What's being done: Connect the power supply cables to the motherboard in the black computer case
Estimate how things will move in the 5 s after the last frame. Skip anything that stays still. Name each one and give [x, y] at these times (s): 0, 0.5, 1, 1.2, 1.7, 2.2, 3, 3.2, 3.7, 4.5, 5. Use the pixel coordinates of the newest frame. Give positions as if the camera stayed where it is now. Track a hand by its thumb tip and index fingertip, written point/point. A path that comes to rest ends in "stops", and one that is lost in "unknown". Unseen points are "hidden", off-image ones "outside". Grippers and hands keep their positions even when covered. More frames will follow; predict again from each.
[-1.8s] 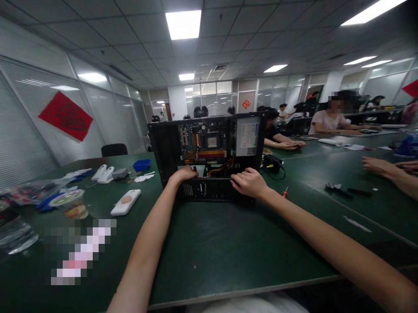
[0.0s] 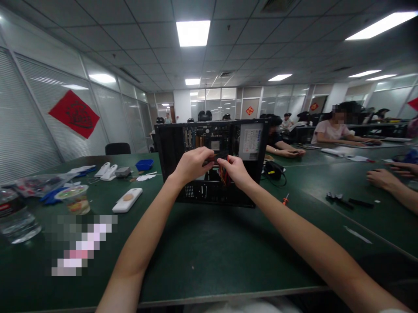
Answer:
multicolored power cable bundle: [222, 172] [219, 169] [218, 176] [217, 176] [218, 173] [215, 174] [215, 176] [213, 174] [214, 175] [212, 174] [211, 173]
left hand: [213, 163]/[213, 159] [212, 162]/[213, 160] [205, 174]/[205, 176] [206, 177]/[203, 180] [204, 165]/[204, 168] [212, 167]/[212, 169] [209, 169]/[213, 171] [210, 169]/[213, 169] stops
right hand: [216, 159]/[219, 165] [224, 157]/[217, 153] [220, 171]/[222, 172] [219, 172]/[220, 174] [221, 167]/[223, 168] [221, 170]/[221, 170] [220, 173]/[222, 173] [222, 173]/[220, 172] [222, 174]/[220, 173] [221, 172]/[218, 170] [217, 167]/[215, 167]

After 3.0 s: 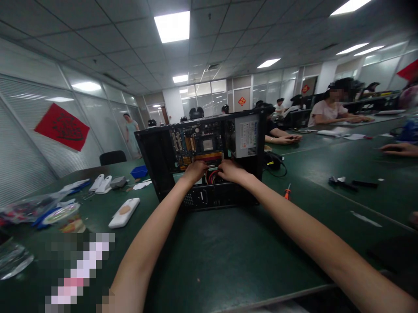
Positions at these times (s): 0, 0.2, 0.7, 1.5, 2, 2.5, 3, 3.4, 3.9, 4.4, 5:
right hand: [216, 172]/[217, 172] [217, 172]/[216, 171] [218, 173]/[216, 172] [217, 171]/[213, 170] [212, 167]/[210, 166] [212, 167]/[211, 167] [211, 168]/[210, 167] [212, 167]/[210, 167] [211, 168]/[209, 166] [216, 167]/[212, 166] [218, 167]/[215, 168]

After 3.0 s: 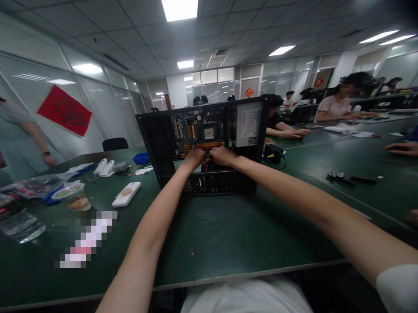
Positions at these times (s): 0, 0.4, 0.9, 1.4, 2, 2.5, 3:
left hand: [205, 156]/[206, 158] [204, 156]/[207, 157] [206, 156]/[207, 158] [206, 156]/[207, 159] [206, 157]/[208, 157] [202, 172]/[201, 174] [192, 158]/[194, 163]
right hand: [212, 157]/[212, 156] [213, 156]/[211, 156] [212, 157]/[211, 155] [217, 156]/[213, 155] [219, 156]/[216, 157] [240, 170]/[248, 170] [226, 173]/[237, 171]

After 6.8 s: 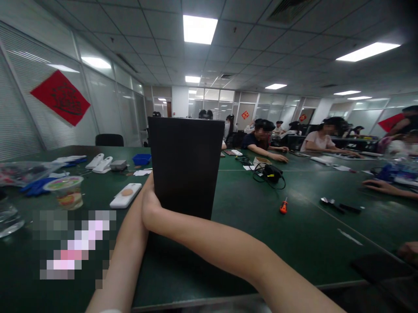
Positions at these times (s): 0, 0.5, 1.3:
black computer case: hidden [206, 177] [223, 155]

